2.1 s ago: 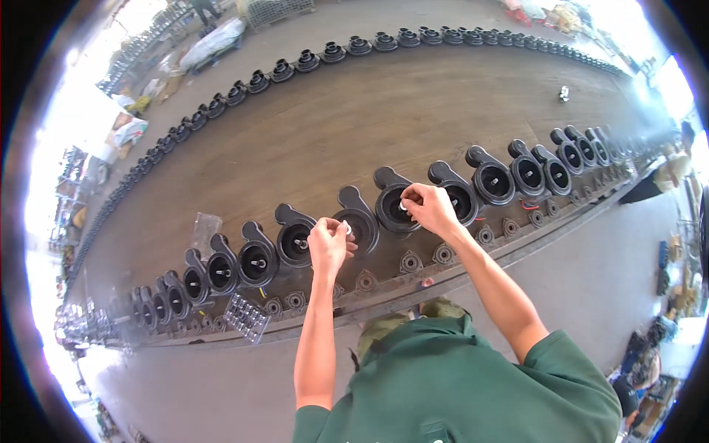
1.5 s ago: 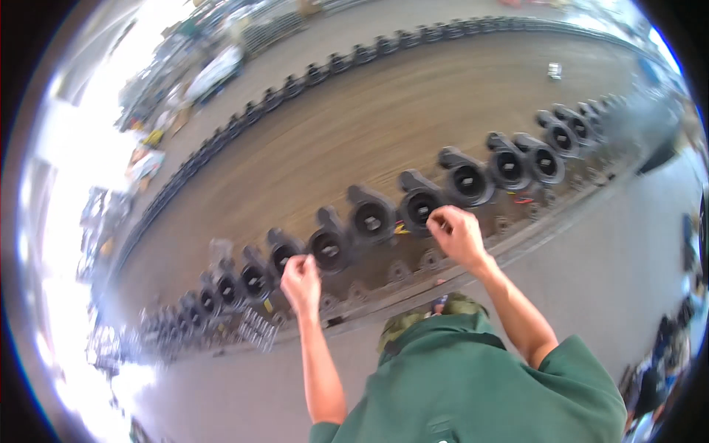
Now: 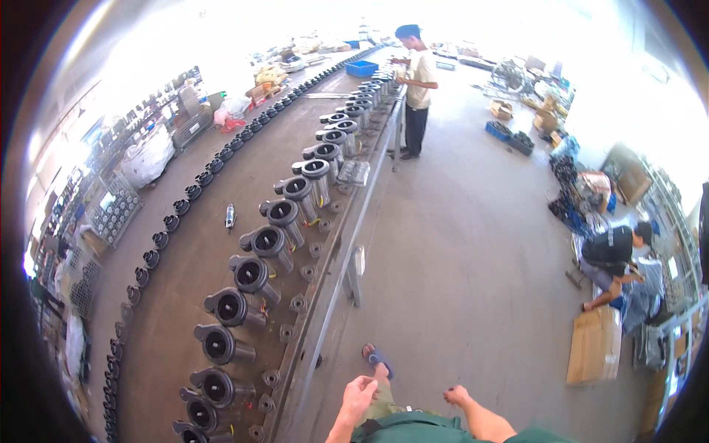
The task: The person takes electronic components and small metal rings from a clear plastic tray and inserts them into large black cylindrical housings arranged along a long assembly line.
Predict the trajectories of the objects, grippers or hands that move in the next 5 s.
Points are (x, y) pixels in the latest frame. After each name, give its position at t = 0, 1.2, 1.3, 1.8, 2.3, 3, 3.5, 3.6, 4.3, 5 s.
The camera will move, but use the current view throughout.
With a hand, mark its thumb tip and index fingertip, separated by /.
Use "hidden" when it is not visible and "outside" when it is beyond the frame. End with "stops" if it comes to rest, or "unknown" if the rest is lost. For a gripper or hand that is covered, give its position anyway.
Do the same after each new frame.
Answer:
clear plastic parts tray: (353, 174) (339, 148) (343, 142) (335, 172) (305, 339) (171, 435) (182, 426) (192, 424) (242, 350) (253, 341)
clear plastic tray lid: (353, 172) (338, 148) (342, 142) (333, 172) (302, 339) (168, 435) (181, 426) (191, 424) (240, 350) (252, 340)
left hand: (375, 382)/(377, 383) (362, 185)/(361, 193) (362, 176)/(356, 184) (351, 236)/(344, 235) (352, 381)/(341, 376) outside/(276, 430) (284, 385)/(284, 372) (289, 381)/(289, 369) (282, 359)/(272, 355) (303, 363)/(295, 361)
right hand: (444, 393)/(445, 397) (362, 176)/(369, 176) (369, 174)/(372, 178) (347, 200)/(342, 215) (322, 326)/(326, 345) (270, 395)/(280, 417) (298, 383)/(287, 368) (303, 379)/(291, 353) (321, 359)/(322, 362) (305, 362)/(309, 363)

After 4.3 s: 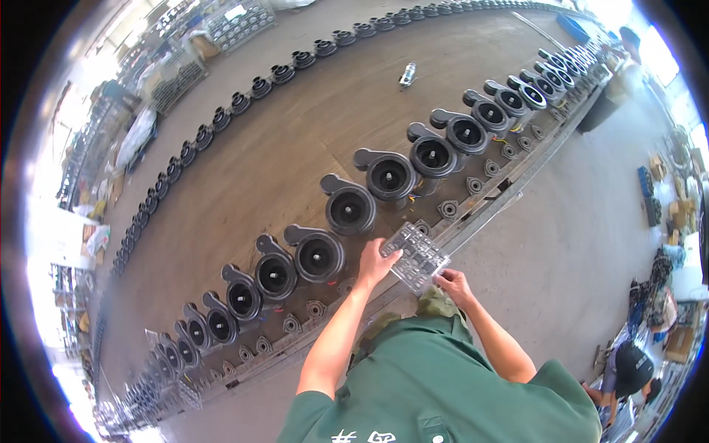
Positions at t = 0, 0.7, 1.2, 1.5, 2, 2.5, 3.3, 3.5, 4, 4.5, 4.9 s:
clear plastic parts tray: (415, 257) (403, 244) (406, 246) (406, 249) (410, 250) (412, 248) (403, 243) (407, 242) (409, 243) (413, 241) (406, 243)
clear plastic tray lid: (415, 256) (395, 243) (393, 244) (391, 245) (393, 246) (393, 241) (389, 241) (392, 239) (387, 242) (355, 254) (277, 174)
left hand: (400, 254)/(390, 242) (416, 270)/(410, 263) (416, 271)/(412, 263) (414, 273)/(411, 265) (419, 275)/(415, 266) (417, 265)/(416, 255) (417, 273)/(415, 266) (414, 266)/(410, 264) (380, 256)/(374, 253) (334, 258)/(341, 259) (269, 215)/(283, 221)
right hand: (436, 277)/(432, 279) (417, 267)/(417, 269) (421, 273)/(422, 274) (419, 272)/(420, 273) (421, 275)/(424, 275) (415, 285)/(408, 269) (395, 255)/(387, 241) (395, 259)/(390, 240) (394, 260)/(391, 241) (396, 262)/(390, 243) (417, 258)/(423, 238)

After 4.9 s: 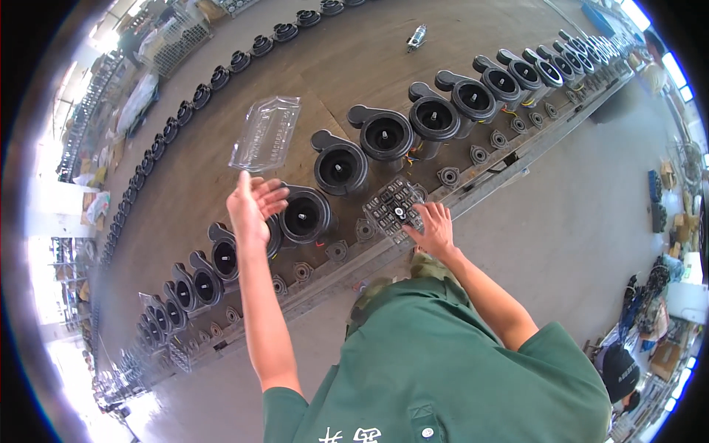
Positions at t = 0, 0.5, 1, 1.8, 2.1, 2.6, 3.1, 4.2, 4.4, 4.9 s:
clear plastic tray lid: (266, 134) (286, 150) stops
small metal ring: hidden hidden hidden hidden hidden (403, 209) (343, 167) (338, 173) stops
small metal ring: hidden hidden hidden hidden hidden hidden (368, 253) (311, 258) (303, 258) (299, 262)
left hand: (249, 175)/(265, 181) (387, 245)/(391, 250) (379, 235)/(385, 243) (385, 226)/(395, 231) (387, 229)/(395, 234) (383, 230)/(393, 233) (353, 244)/(371, 236) (306, 258)/(311, 239) (294, 257)/(303, 243) (284, 267)/(294, 248)
right hand: (408, 225)/(415, 205) (404, 217)/(411, 210) (403, 227)/(408, 216) (399, 233)/(402, 227) (406, 221)/(409, 215) (401, 214)/(405, 207) (341, 165)/(345, 161) (308, 226)/(305, 219) (310, 218)/(306, 213) (303, 273)/(289, 260)

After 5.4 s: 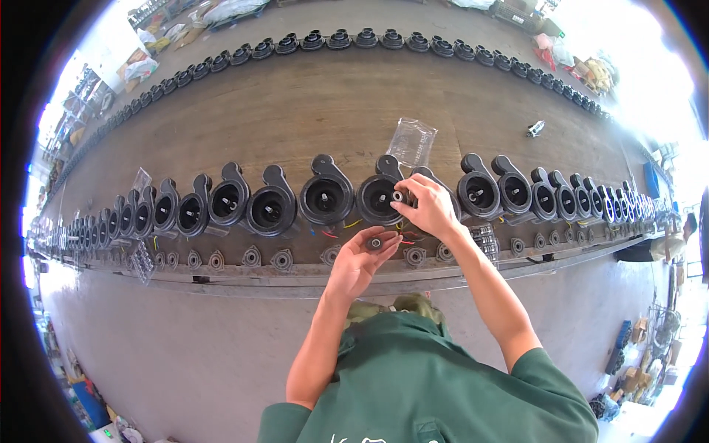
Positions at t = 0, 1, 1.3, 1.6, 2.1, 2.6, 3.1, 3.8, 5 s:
small metal ring: (397, 196) (381, 202) stops
small metal ring: hidden (326, 234) (311, 217) (327, 196) stops
small metal ring: (376, 243) (321, 233) (283, 219) (267, 209) stops
left hand: (377, 257)/(384, 230) (326, 236)/(331, 231) (288, 220)/(292, 220) (272, 211)/(272, 216) (265, 206)/(265, 213) (246, 245)/(250, 248) (376, 284)/(375, 286) (422, 266)/(418, 266) (488, 248)/(501, 256)
right hand: (396, 207)/(400, 192) (338, 242)/(337, 227) (319, 219)/(328, 214) (333, 195)/(341, 193) (349, 201)/(353, 197) (482, 277)/(489, 276) (482, 272)/(490, 267) (480, 273)/(487, 271) (503, 270)/(509, 257)

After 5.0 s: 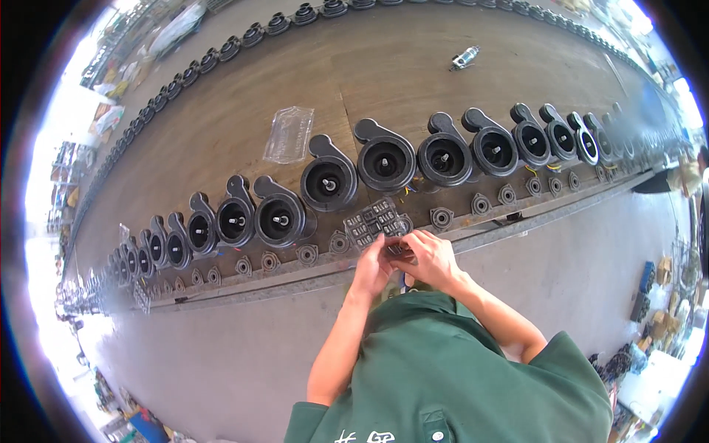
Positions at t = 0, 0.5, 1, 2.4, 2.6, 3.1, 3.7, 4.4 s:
small metal ring: hidden (406, 230) (385, 161) (393, 163) stops
small metal ring: hidden hidden (373, 213) (440, 152) (440, 161) stops
small metal ring: hidden hidden hidden hidden hidden (515, 181) (564, 137) (563, 140)
small metal ring: hidden hidden hidden hidden hidden hidden (527, 159) (513, 139)
left hand: (381, 234)/(403, 239) (396, 227)/(413, 216) (371, 213)/(383, 197) (437, 151)/(433, 154) (422, 145)/(423, 151) (499, 160)/(511, 162) (527, 150)/(527, 142) (513, 136)/(511, 131)
right hand: (398, 260)/(404, 242) (415, 235)/(410, 217) (388, 157)/(391, 153) (489, 157)/(490, 142) (509, 157)/(510, 148) (517, 193)/(519, 174) (562, 143)/(563, 135) (582, 166)/(581, 156)

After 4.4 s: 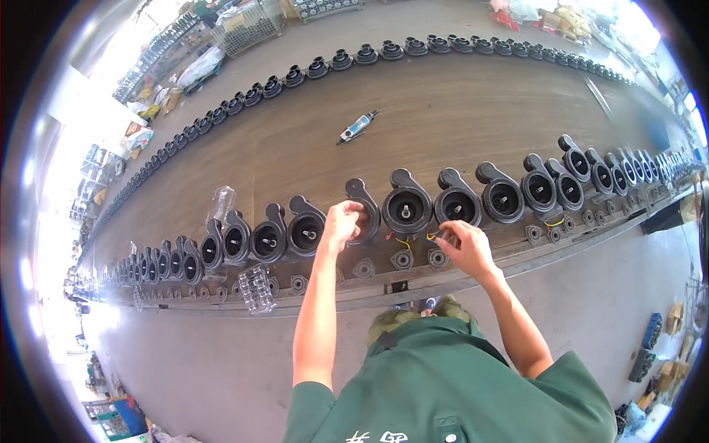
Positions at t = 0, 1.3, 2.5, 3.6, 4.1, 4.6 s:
left hand: (356, 214)/(360, 208) (236, 406)/(239, 406) (158, 394)/(160, 394) (120, 370)/(122, 370) (126, 364)/(128, 364) (107, 349)/(108, 350)
right hand: (438, 242)/(443, 229) (292, 328)/(297, 324) (181, 337)/(183, 336) (134, 329)/(136, 328) (109, 323)/(111, 321) (111, 320)/(112, 320)

